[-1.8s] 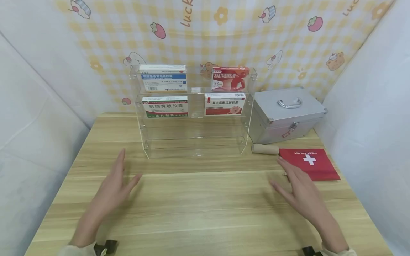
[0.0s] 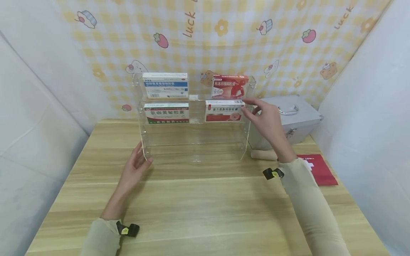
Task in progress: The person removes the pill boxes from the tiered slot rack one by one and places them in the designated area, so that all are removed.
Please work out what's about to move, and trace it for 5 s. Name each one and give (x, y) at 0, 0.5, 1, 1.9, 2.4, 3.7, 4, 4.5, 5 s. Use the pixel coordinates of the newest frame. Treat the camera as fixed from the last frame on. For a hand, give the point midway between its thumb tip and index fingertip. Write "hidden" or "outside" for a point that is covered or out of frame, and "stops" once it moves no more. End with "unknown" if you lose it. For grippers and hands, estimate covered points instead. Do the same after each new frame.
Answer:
white and red pill box: (224, 111) (223, 111) (223, 112) (222, 112) (222, 112) (223, 108) (223, 105) (224, 98) (227, 95)
right hand: (241, 104) (238, 102) (236, 105) (236, 105) (236, 105) (238, 101) (239, 98) (241, 91) (246, 87)

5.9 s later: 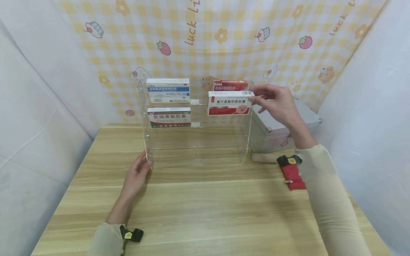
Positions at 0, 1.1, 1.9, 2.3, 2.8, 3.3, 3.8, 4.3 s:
white and red pill box: (230, 104) (230, 120) (231, 135) (231, 142) (233, 149) (233, 156) (233, 167) (232, 172)
right hand: (249, 94) (249, 110) (248, 125) (248, 132) (249, 140) (249, 147) (248, 157) (247, 162)

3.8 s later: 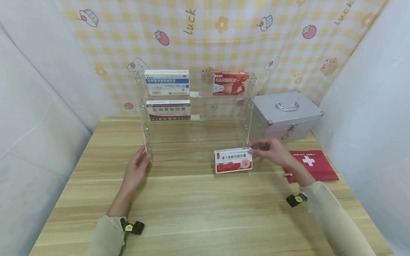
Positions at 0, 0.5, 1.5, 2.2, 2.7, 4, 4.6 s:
white and red pill box: (233, 161) (232, 166) (231, 170) stops
right hand: (248, 151) (247, 156) (244, 159) (243, 161) (243, 162) stops

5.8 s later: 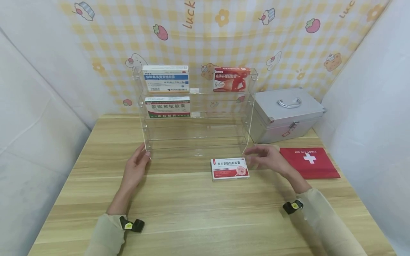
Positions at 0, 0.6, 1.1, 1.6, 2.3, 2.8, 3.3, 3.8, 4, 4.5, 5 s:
right hand: (246, 157) (231, 142) (208, 119) (194, 103) (188, 98) (185, 99) (184, 99) stops

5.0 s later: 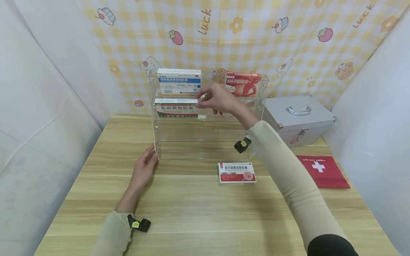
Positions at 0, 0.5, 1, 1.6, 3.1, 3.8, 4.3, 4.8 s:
white and green pill box: (176, 109) (176, 108) (175, 106) (177, 102) (175, 97) (180, 106) (180, 117) (182, 130)
right hand: (192, 103) (192, 101) (192, 99) (194, 95) (195, 90) (201, 98) (200, 110) (202, 123)

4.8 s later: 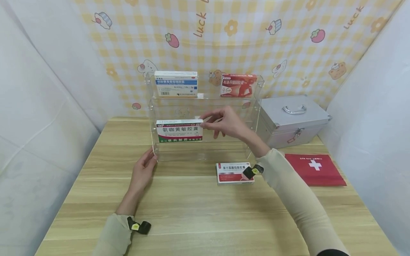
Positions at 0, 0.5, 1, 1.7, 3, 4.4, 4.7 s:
white and green pill box: (179, 131) (182, 144) (182, 154) (182, 167) (181, 173) stops
right hand: (199, 123) (199, 137) (200, 146) (198, 159) (197, 164) stops

